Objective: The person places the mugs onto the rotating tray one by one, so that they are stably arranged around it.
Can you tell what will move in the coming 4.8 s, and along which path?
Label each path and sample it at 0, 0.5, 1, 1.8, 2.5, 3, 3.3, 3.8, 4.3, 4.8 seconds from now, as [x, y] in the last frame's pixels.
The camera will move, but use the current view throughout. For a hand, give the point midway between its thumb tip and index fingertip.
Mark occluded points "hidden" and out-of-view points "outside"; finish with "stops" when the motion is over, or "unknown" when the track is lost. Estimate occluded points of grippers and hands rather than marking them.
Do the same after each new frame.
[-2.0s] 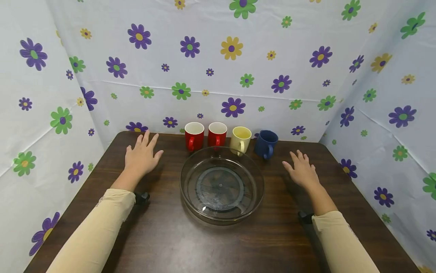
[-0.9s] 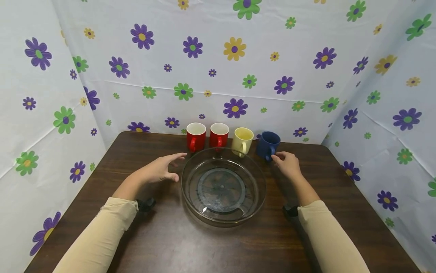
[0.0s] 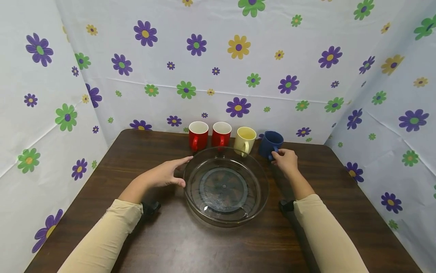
dark blue mug: [271, 144] [272, 144] [275, 143] [275, 138] [269, 138] [263, 138] [259, 139] [251, 141] [246, 145] [241, 147]
right hand: [275, 153] [279, 153] [285, 153] [290, 148] [286, 146] [281, 146] [277, 146] [270, 148] [264, 152] [260, 153]

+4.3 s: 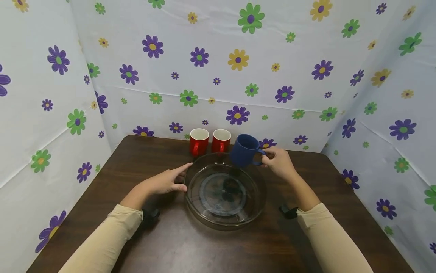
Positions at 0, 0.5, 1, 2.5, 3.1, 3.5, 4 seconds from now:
dark blue mug: [245, 150] [240, 151] [237, 154] [227, 162] stops
right hand: [262, 156] [258, 157] [254, 158] [243, 165] stops

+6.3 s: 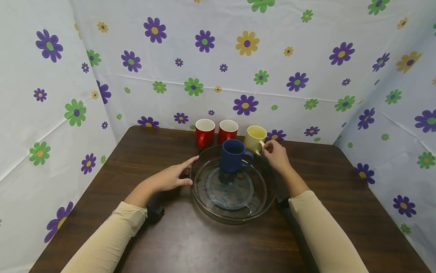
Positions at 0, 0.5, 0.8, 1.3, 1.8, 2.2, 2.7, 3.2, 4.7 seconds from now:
pale yellow mug: [255, 139] [255, 139] [255, 139] [258, 139] [262, 134] [264, 132] [266, 133] [268, 136] [264, 147]
right hand: [265, 149] [262, 148] [262, 149] [266, 148] [272, 144] [274, 142] [277, 145] [280, 147] [278, 159]

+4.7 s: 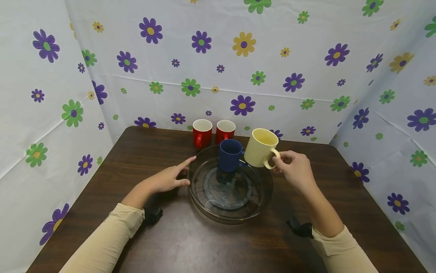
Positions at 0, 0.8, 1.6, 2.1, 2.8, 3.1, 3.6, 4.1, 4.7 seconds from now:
pale yellow mug: [261, 148] [259, 156] [251, 170] [249, 173] [246, 175] [246, 174] [247, 170] stops
right hand: [275, 159] [273, 169] [261, 183] [258, 188] [251, 194] [248, 194] [248, 190] stops

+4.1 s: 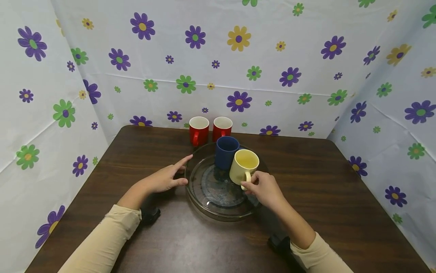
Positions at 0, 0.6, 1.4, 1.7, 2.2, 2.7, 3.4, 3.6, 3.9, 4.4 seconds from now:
left hand: [189, 169] [188, 169] [188, 169] [189, 169] [188, 166] [185, 145] [196, 142] stops
right hand: [246, 187] [245, 187] [265, 179] stops

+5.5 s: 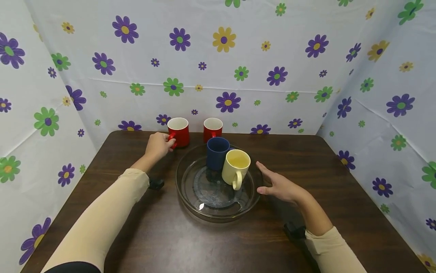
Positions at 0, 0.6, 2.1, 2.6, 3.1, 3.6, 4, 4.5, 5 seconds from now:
red mug with white interior: [178, 132] [173, 132] [166, 133] [163, 133] [164, 136] [170, 139] [175, 142] [183, 149] [192, 157]
left hand: [173, 141] [166, 142] [155, 144] [151, 144] [152, 148] [154, 151] [157, 154] [165, 160] [173, 167]

